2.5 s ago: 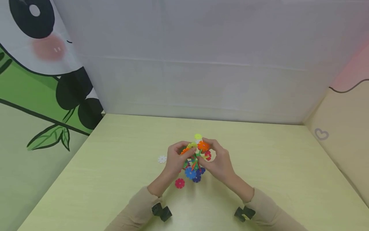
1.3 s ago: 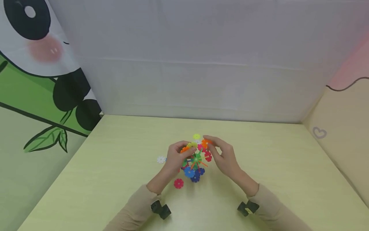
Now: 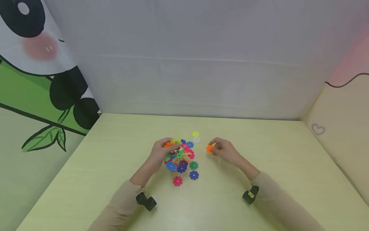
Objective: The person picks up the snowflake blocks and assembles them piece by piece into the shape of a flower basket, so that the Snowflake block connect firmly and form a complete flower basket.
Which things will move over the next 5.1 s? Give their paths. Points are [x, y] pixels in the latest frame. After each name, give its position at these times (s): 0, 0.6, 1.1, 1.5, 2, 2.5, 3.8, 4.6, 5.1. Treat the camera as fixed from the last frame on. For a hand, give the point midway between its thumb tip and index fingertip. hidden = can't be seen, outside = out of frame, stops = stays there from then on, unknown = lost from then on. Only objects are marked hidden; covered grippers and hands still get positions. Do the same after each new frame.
multicolored snowflake block basket: [178, 156] [177, 156] [181, 158] [188, 159] [188, 161] [188, 164] [194, 154] [182, 159] [184, 162]
orange snowflake block: [210, 150] [210, 154] [210, 157] [210, 161] stops
green snowflake block: [194, 166] [194, 166] [201, 151] [200, 147] [198, 149] [196, 151] [202, 140] [200, 146] [195, 150]
left hand: [175, 144] [174, 144] [178, 147] [186, 152] [187, 152] [186, 154] [190, 145] [179, 150] [183, 154]
right hand: [205, 146] [189, 164] [195, 151] [194, 146] [193, 146] [191, 149] [197, 138] [195, 144] [189, 148]

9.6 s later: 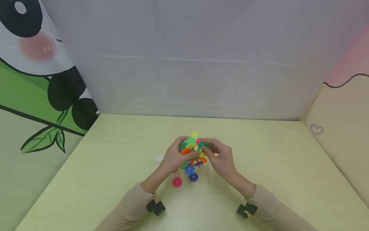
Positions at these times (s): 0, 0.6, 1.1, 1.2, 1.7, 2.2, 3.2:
multicolored snowflake block basket: [192, 155] [200, 143] [195, 152] [195, 151] [192, 155] [191, 159] [191, 159]
green snowflake block: [204, 146] [211, 134] [207, 140] [207, 140] [203, 145] [199, 149] [199, 148]
left hand: [189, 144] [195, 135] [193, 142] [193, 143] [191, 145] [189, 149] [189, 149]
right hand: [196, 145] [205, 134] [202, 139] [201, 140] [197, 144] [194, 149] [195, 147]

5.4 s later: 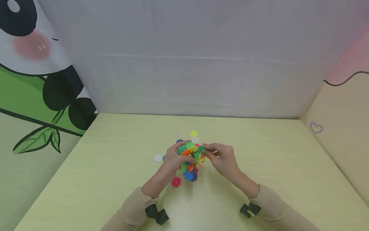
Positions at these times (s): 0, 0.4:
multicolored snowflake block basket: [191, 160] [194, 152]
green snowflake block: [201, 150] [203, 140]
left hand: [188, 150] [191, 143]
right hand: [196, 150] [198, 141]

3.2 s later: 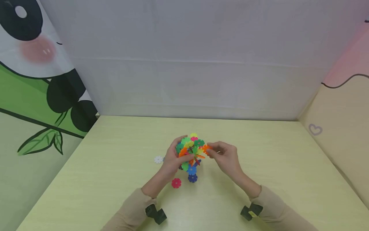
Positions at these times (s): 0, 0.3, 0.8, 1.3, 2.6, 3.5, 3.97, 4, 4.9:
multicolored snowflake block basket: [191, 155] [188, 160] [189, 163] [192, 158] [173, 153] [187, 153] [186, 154] [186, 154] [185, 158]
orange snowflake block: [206, 150] [203, 155] [203, 157] [205, 151] [184, 142] [199, 143] [197, 144] [197, 143] [197, 147]
green snowflake block: [199, 143] [198, 149] [199, 152] [200, 146] [174, 138] [190, 139] [188, 140] [188, 139] [188, 143]
white snowflake block: hidden hidden hidden hidden [195, 147] [207, 151] [205, 151] [205, 151] [202, 154]
left hand: [186, 144] [184, 149] [185, 152] [186, 146] [163, 147] [178, 146] [176, 147] stops
right hand: [202, 148] [199, 153] [199, 155] [200, 150] [193, 146] [201, 150] [199, 151] [199, 151] [196, 154]

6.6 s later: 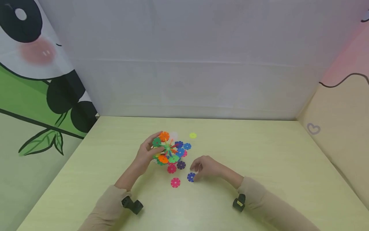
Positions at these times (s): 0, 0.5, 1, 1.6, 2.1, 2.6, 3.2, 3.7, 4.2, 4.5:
multicolored snowflake block basket: [169, 148] [171, 150] [185, 153] [188, 153] [190, 154] [192, 153] [194, 147] [195, 140] [188, 139] [188, 141]
orange snowflake block: [164, 137] [166, 137] [181, 140] [183, 140] [185, 143] [186, 140] [187, 134] [188, 128] [186, 128] [183, 127]
green snowflake block: [157, 142] [158, 143] [173, 147] [177, 149] [179, 151] [180, 148] [181, 139] [183, 132] [177, 131] [175, 131]
white snowflake block: [174, 136] [175, 136] [190, 140] [193, 139] [195, 141] [196, 139] [197, 133] [198, 127] [195, 126] [194, 127]
dark blue snowflake block: [191, 177] [194, 170] [201, 147] [199, 144] [201, 145] [203, 143] [206, 136] [206, 130] [202, 129] [202, 132]
left hand: [158, 139] [159, 140] [175, 145] [176, 140] [181, 142] [181, 141] [178, 137] [185, 136] [178, 133] [177, 134]
right hand: [187, 174] [189, 167] [195, 145] [195, 144] [196, 145] [200, 142] [198, 148] [200, 138] stops

